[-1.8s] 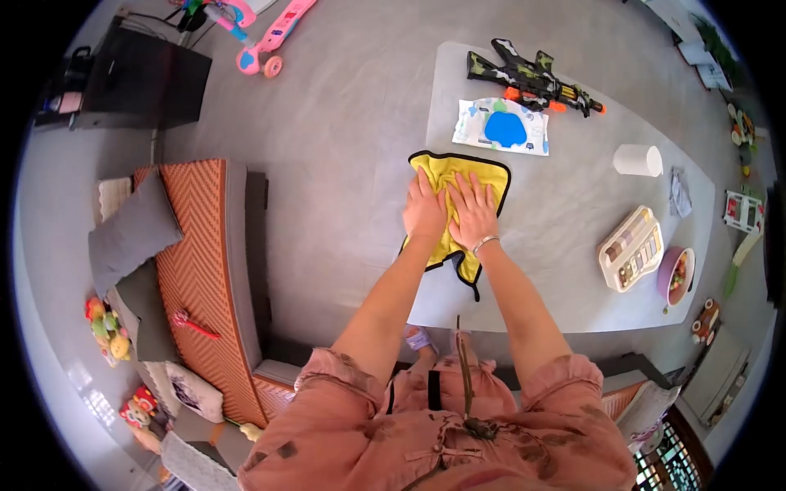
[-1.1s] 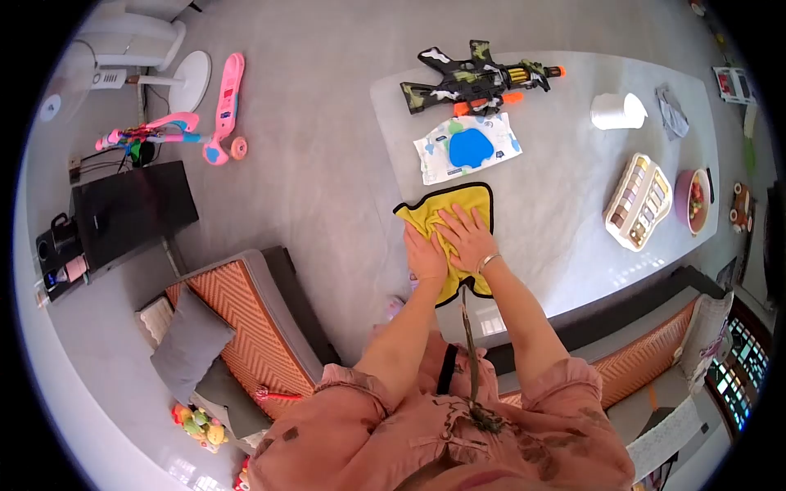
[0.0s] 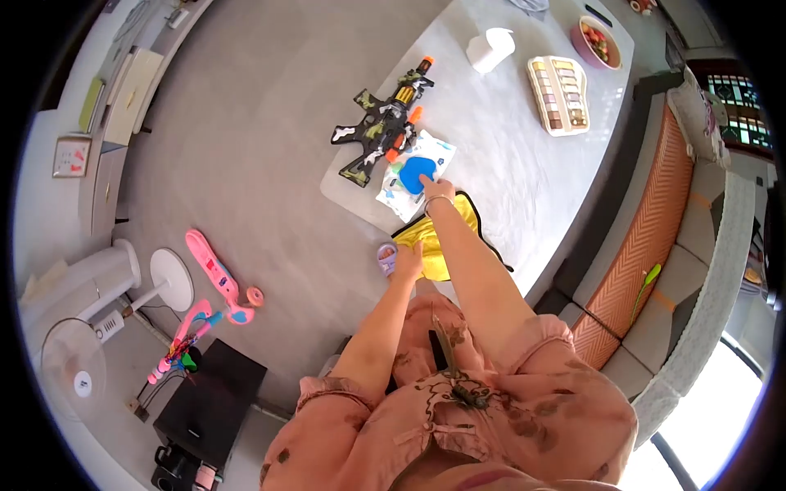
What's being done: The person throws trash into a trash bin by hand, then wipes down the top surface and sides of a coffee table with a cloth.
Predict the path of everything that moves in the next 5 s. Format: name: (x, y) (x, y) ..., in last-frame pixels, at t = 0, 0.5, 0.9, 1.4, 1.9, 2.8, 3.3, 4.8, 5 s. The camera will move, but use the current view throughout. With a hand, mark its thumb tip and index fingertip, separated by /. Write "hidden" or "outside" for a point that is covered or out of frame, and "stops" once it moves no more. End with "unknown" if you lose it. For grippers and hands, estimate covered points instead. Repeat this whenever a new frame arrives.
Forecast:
yellow cleaning cloth with black trim: (445, 242) (448, 241) (435, 252) (437, 251) (443, 242) (445, 238) (434, 216) (364, 194) (369, 183)
wet wipes pack with blue lid: (416, 174) (529, 186) stops
camouflage toy gun: (386, 124) (386, 124) (385, 122) (393, 126) (545, 210) (538, 214) stops
left hand: (421, 238)/(407, 244) (418, 236)/(404, 244) (418, 239)/(410, 253) (409, 241)/(396, 244) (414, 242)/(399, 240) (412, 239)/(403, 212) (424, 222)/(434, 196) (344, 178)/(322, 158) (350, 166)/(336, 146)
right hand: (417, 174)/(432, 182) (534, 193)/(537, 206) (378, 156)/(354, 129) (385, 149)/(355, 132) (533, 237)/(517, 227) (448, 246)/(439, 232) (431, 217)/(432, 193) (357, 217)/(378, 187) (354, 201)/(380, 170)

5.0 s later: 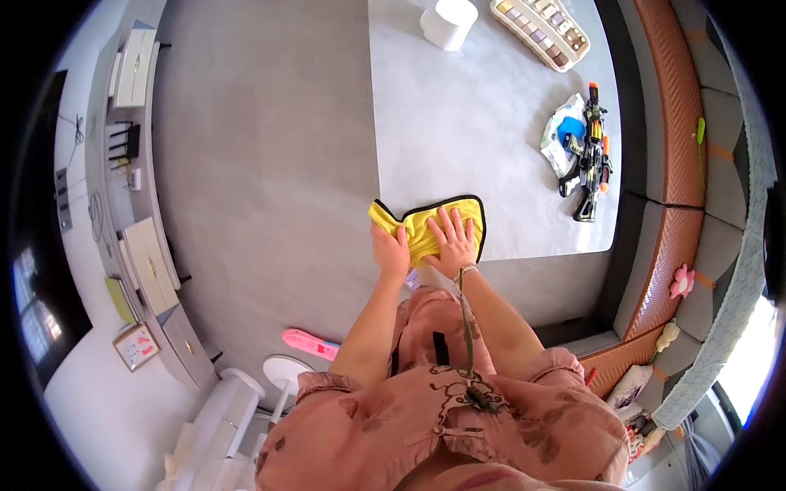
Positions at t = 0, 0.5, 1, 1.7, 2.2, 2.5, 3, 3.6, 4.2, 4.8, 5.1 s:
yellow cleaning cloth with black trim: (430, 228) (428, 152) (451, 157) (414, 108) (406, 54) (415, 30) (427, 25) (467, 30) (447, 111) (422, 18) outside
white plastic container: (448, 22) (448, 22) (448, 22) (448, 22) (443, 27) (477, 11) (562, 97) (555, 100) stops
left hand: (402, 223)/(375, 212) (411, 110)/(378, 91) (466, 163)/(491, 145) (428, 111)/(449, 89) (437, 44)/(449, 16) (445, 44)/(468, 20) (420, 32)/(453, 21) (480, 36)/(504, 28) (434, 121)/(468, 119) (408, 20)/(436, 16) outside
right hand: (427, 253)/(432, 212) (425, 158)/(430, 122) (455, 167)/(482, 153) (409, 117)/(441, 110) (417, 61)/(455, 49) (456, 8)/(506, 23) (552, 74)/(583, 111) (469, 43)/(495, 45) (439, 135)/(466, 136) (411, 22)/(437, 27) outside

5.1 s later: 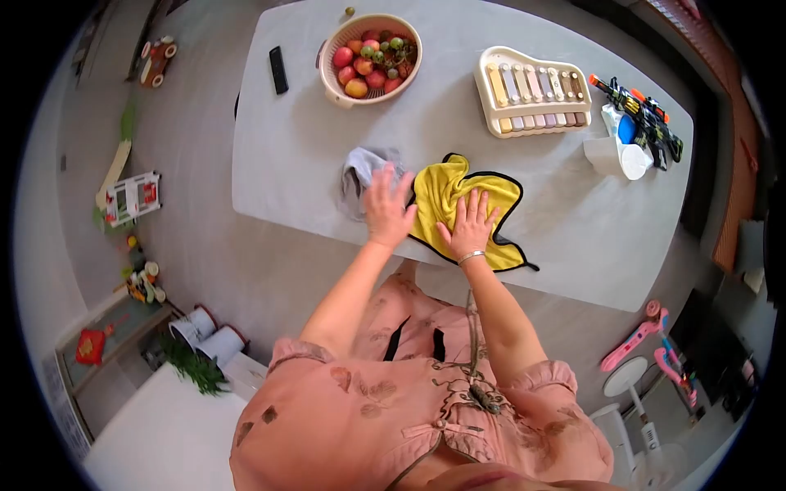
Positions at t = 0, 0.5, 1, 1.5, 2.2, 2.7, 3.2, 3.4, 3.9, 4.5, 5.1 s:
yellow cleaning cloth with black trim: (464, 214) (458, 211) (457, 207) (378, 167) (358, 185) (480, 234) (454, 237) (408, 221) (289, 156) (271, 189) (283, 200)
gray rag: (368, 179) (443, 117) (452, 102) stops
left hand: (417, 205)/(417, 175) (447, 120)/(433, 92) (464, 219)/(468, 189) (381, 165)/(377, 139) (354, 190)/(342, 165) (484, 239)/(487, 213) (452, 254)/(458, 231) unknown
right hand: (439, 220)/(462, 194) (439, 218)/(460, 191) (456, 222)/(461, 195) (386, 179)/(384, 152) (358, 193)/(353, 167) (491, 244)/(495, 220) (459, 255)/(465, 231) (413, 233)/(417, 207) (296, 164)/(298, 141) (263, 215)/(260, 186) (299, 223)/(285, 204)

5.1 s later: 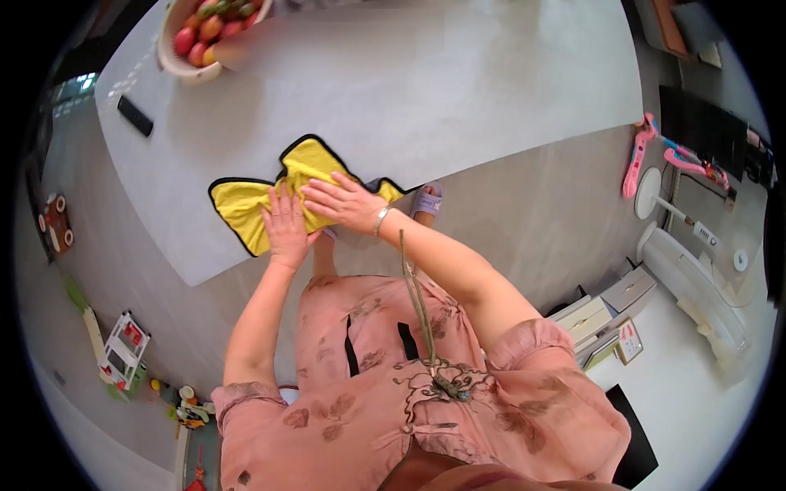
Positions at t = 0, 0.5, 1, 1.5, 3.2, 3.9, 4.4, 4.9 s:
yellow cleaning cloth with black trim: (295, 198) (316, 171) (302, 169) (282, 198) (240, 286) (139, 293) (138, 282) (123, 294)
left hand: (320, 225)/(294, 189) (346, 203)/(324, 155) unknown
right hand: (333, 209)/(305, 197) (363, 182)/(332, 163) (366, 186)/(342, 158) (369, 241)/(339, 200) (300, 322)/(250, 283) (163, 295)/(140, 278) (144, 295)/(129, 282) (126, 301)/(114, 291)

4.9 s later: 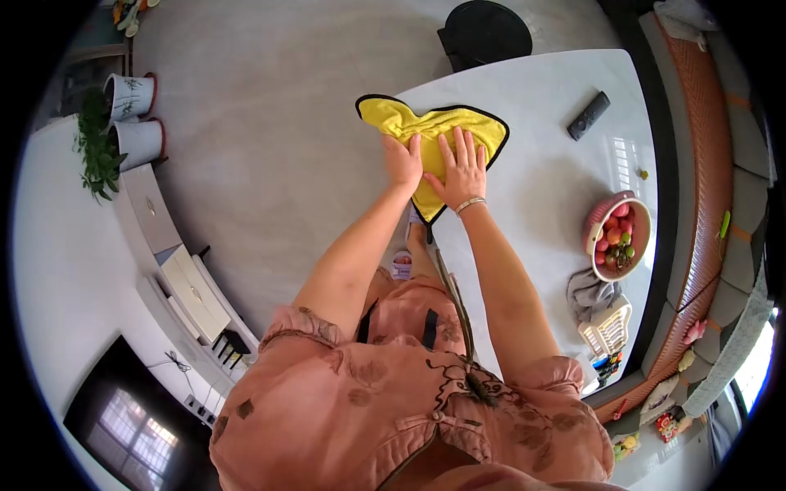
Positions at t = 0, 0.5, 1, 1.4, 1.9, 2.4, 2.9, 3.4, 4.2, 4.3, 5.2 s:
yellow cleaning cloth with black trim: (432, 145) (441, 114) (441, 106) (438, 102) (460, 101) (553, 75) (596, 68) (615, 66) (510, 68) (479, 71) (317, 25)
left hand: (419, 130)/(396, 124) (428, 91)/(412, 91) (432, 87)/(419, 92) (435, 86)/(425, 87) (467, 82)/(454, 79) (556, 61)/(545, 56) (600, 62)/(593, 54) (620, 68)/(625, 57) (508, 66)/(509, 64) (493, 65)/(492, 59) (323, 10)/(326, 0)
right hand: (428, 168)/(445, 129) (413, 130)/(436, 94) (413, 123)/(440, 92) (411, 118)/(442, 93) (456, 114)/(484, 94) (537, 73)/(563, 67) (578, 59)/(603, 67) (595, 57)/(618, 69) (486, 79)/(496, 81) (515, 80)/(512, 85) unknown

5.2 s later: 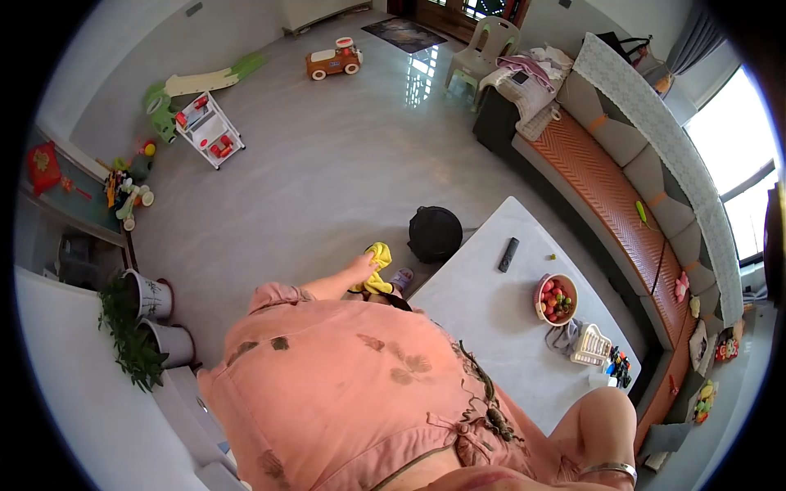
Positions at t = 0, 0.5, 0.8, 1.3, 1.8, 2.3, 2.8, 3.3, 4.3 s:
yellow cleaning cloth with black trim: (375, 268) (371, 267) (383, 262) (481, 255) (475, 321) (468, 334) (442, 332) (391, 320) (373, 263)
left hand: (378, 260)/(372, 253) (374, 260)/(369, 249) (387, 255)/(382, 244) (481, 246)/(488, 229) (476, 317)/(486, 298) (462, 331)/(475, 307) (433, 328)/(436, 311) (343, 310)/(347, 297) (243, 255)/(243, 252)

